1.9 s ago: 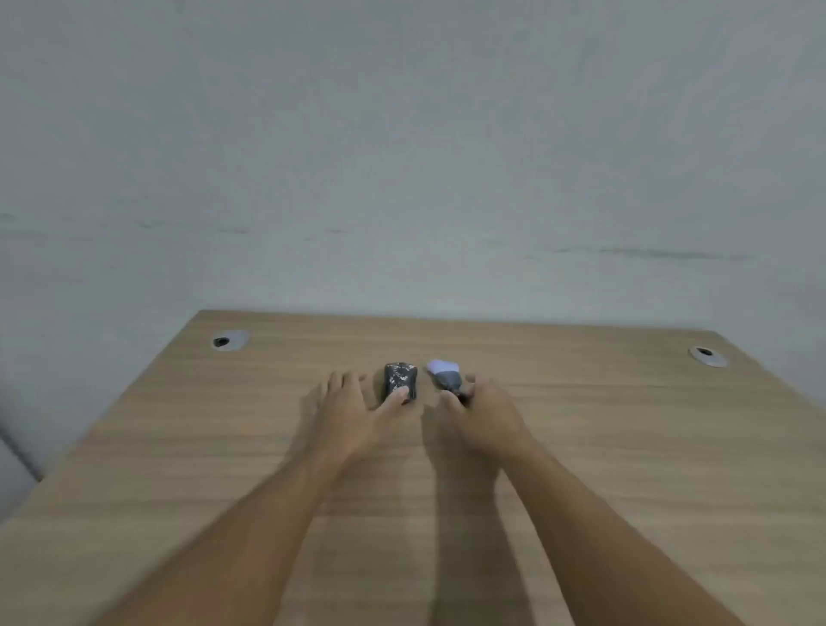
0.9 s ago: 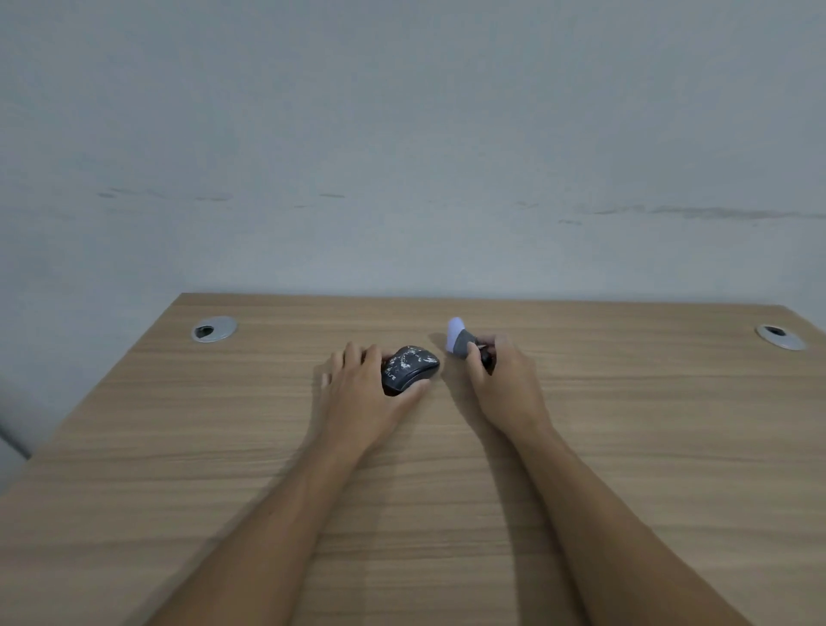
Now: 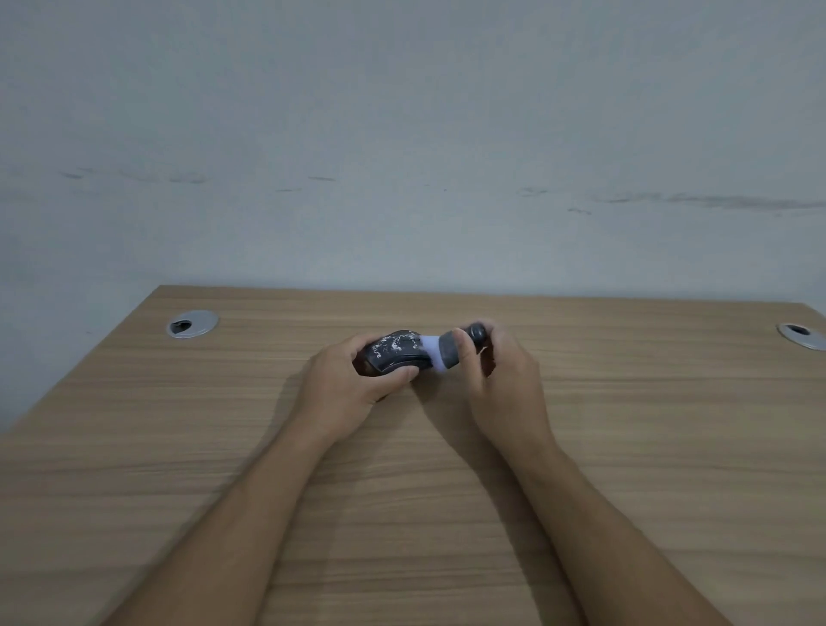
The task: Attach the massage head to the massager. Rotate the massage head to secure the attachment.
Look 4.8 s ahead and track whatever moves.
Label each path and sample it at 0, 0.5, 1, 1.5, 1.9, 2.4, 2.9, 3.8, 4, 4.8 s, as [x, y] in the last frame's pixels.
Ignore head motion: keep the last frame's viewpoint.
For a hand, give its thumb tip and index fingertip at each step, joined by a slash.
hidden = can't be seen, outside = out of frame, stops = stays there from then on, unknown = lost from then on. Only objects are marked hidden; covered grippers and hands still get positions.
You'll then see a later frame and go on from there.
gray brush with lavender bristles: [453, 347] [462, 342] [467, 336] [463, 332] [463, 334] [454, 336] [442, 339] [431, 340] [458, 346] [421, 332]
left hand: [412, 371]/[402, 340] [418, 376]/[403, 341] [422, 378]/[406, 336] [422, 377]/[408, 341] [424, 371]/[409, 336] [419, 370]/[404, 334] [418, 373]/[405, 335] [422, 374]/[406, 336] [421, 373]/[403, 335] [434, 373]/[410, 338]
right hand: [462, 338]/[461, 341] [472, 329]/[470, 328] [481, 319]/[478, 321] [475, 318]/[476, 320] [475, 319]/[474, 325] [469, 321]/[469, 324] [456, 324]/[455, 321] [444, 323]/[445, 321] [463, 324]/[465, 330] [433, 314]/[434, 316]

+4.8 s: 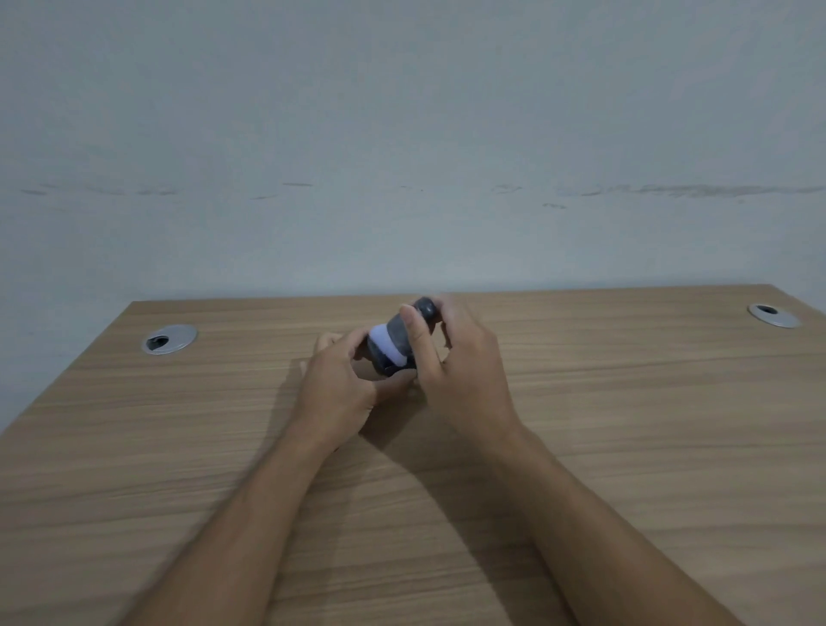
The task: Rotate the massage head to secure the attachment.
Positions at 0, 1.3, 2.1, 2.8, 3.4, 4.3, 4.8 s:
black computer mouse: [387, 356] [377, 343] [387, 351] [394, 347] [391, 348] [394, 339] [390, 338]
gray brush with lavender bristles: [404, 330] [417, 329] [410, 329] [439, 316] [436, 314] [460, 323] [450, 323]
left hand: [420, 371]/[393, 339] [393, 357]/[378, 341] [365, 384]/[383, 338] [388, 369]/[396, 318] [381, 372]/[388, 316] [403, 366]/[387, 317] [401, 362]/[383, 321]
right hand: [415, 312]/[416, 314] [430, 324]/[427, 320] [424, 315]/[423, 317] [452, 304]/[450, 310] [454, 299]/[451, 310] [475, 310]/[472, 315] [467, 311]/[465, 314]

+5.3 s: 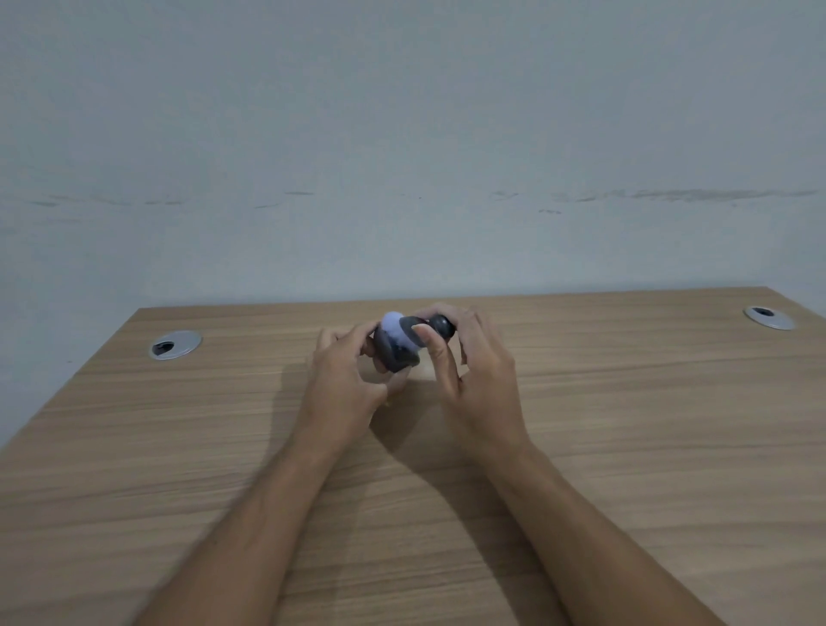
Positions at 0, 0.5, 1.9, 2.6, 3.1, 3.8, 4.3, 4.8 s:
black computer mouse: [392, 351] [380, 335] [407, 361] [412, 362] [406, 352] [386, 345] [383, 344] [370, 334]
gray brush with lavender bristles: [416, 332] [398, 349] [448, 333] [459, 333] [468, 328] [439, 336] [423, 326] [413, 339]
left hand: [410, 376]/[397, 326] [392, 371]/[386, 321] [399, 385]/[408, 331] [407, 384]/[418, 332] [413, 381]/[404, 326] [403, 360]/[386, 340] [402, 353]/[383, 336] [394, 343]/[376, 331]
right hand: [430, 329]/[427, 318] [405, 345]/[406, 336] [456, 321]/[458, 321] [468, 320]/[468, 322] [486, 313]/[481, 323] [447, 329]/[445, 327] [441, 334]/[437, 321] [433, 340]/[428, 329]

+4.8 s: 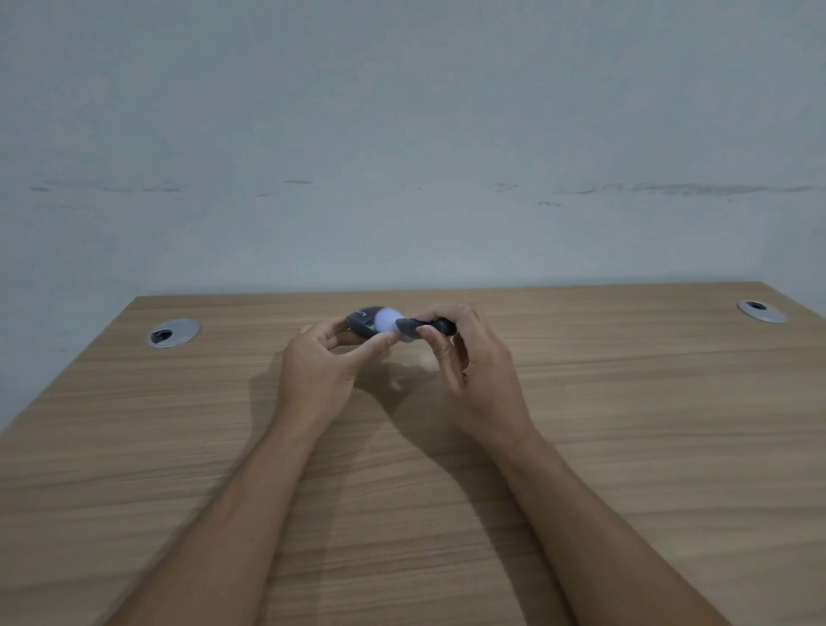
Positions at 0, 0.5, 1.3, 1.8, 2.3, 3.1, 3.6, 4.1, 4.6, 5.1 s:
black computer mouse: [370, 323] [371, 319] [384, 325] [397, 334] [381, 325] [397, 347] [404, 344] stops
gray brush with lavender bristles: [413, 328] [431, 328] [449, 322] [440, 327] [402, 337] [420, 327] [438, 327] [451, 326] [467, 317] [465, 318]
left hand: [394, 332]/[376, 321] [385, 326]/[376, 318] [390, 338]/[385, 320] [402, 355]/[394, 313] [389, 367]/[387, 319] [397, 371]/[398, 319] [396, 370]/[404, 311] [396, 369]/[410, 313] [403, 364]/[409, 313] [395, 369]/[404, 314]
right hand: [433, 329]/[428, 318] [443, 325]/[440, 321] [471, 313]/[468, 317] [452, 318]/[451, 317] [413, 333]/[410, 324] [427, 319]/[430, 314] [458, 312]/[456, 316] [465, 310]/[464, 316] [481, 307]/[478, 310] [486, 310]/[481, 316]

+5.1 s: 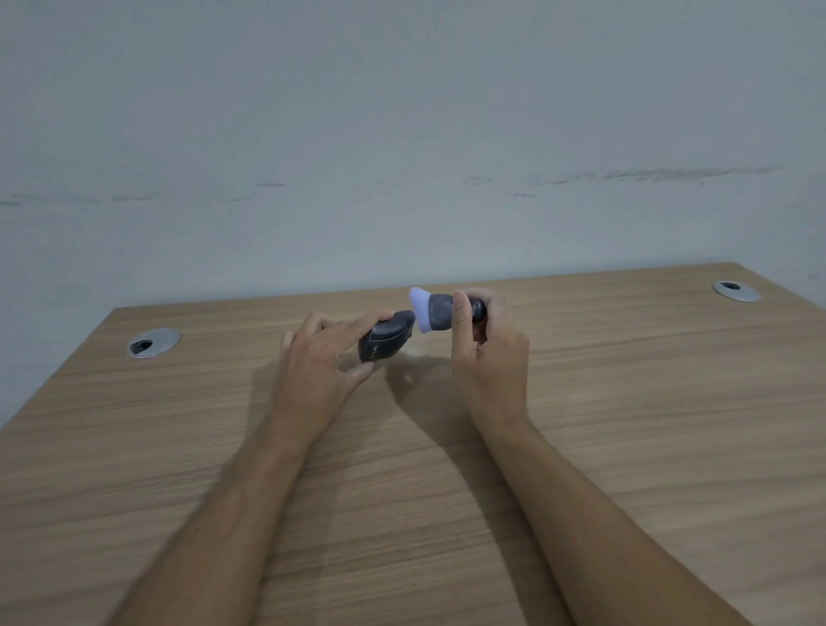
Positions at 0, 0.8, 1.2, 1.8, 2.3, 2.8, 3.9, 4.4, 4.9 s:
black computer mouse: [386, 336] [367, 328] [368, 325] [362, 323] [362, 317] [362, 314] [381, 315] [383, 333] [386, 334]
gray brush with lavender bristles: [444, 310] [423, 314] [420, 305] [403, 316] [420, 316] [429, 323] [380, 337] [430, 312] [439, 315]
left hand: [378, 364]/[384, 309] [378, 342]/[360, 308] [386, 337]/[367, 314] [384, 339]/[363, 315] [375, 340]/[354, 304] [371, 341]/[359, 310] [374, 358]/[379, 309] [382, 360]/[383, 301] [387, 362]/[383, 303]
right hand: [464, 301]/[460, 307] [442, 307]/[438, 309] [438, 306]/[435, 304] [413, 319]/[416, 318] [429, 314]/[431, 316] [435, 316]/[435, 323] [382, 333]/[381, 324] [442, 304]/[442, 303] [449, 305]/[446, 307]

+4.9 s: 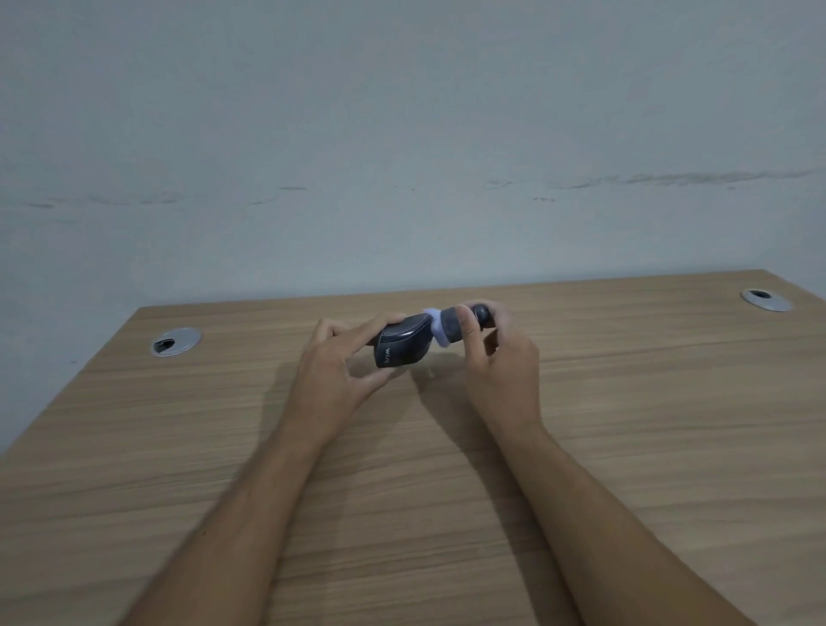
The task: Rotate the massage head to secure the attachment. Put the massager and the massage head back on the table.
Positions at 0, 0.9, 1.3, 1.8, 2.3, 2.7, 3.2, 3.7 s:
black computer mouse: [403, 341] [386, 326] [398, 343] [399, 344] [391, 330] [380, 333] [376, 353] [375, 364]
gray brush with lavender bristles: [456, 323] [415, 340] [428, 326] [428, 322] [446, 325] [442, 327] [462, 346] [451, 351]
left hand: [403, 369]/[400, 309] [392, 357]/[373, 307] [399, 369]/[388, 315] [404, 372]/[392, 332] [399, 361]/[387, 311] [390, 358]/[363, 333] [399, 364]/[360, 357] [329, 342]/[328, 355]
right hand: [466, 313]/[463, 314] [432, 324]/[430, 329] [444, 316]/[440, 317] [441, 316]/[439, 313] [458, 316]/[454, 318] [456, 321]/[452, 322] [452, 363]/[446, 337] [445, 364]/[446, 346]

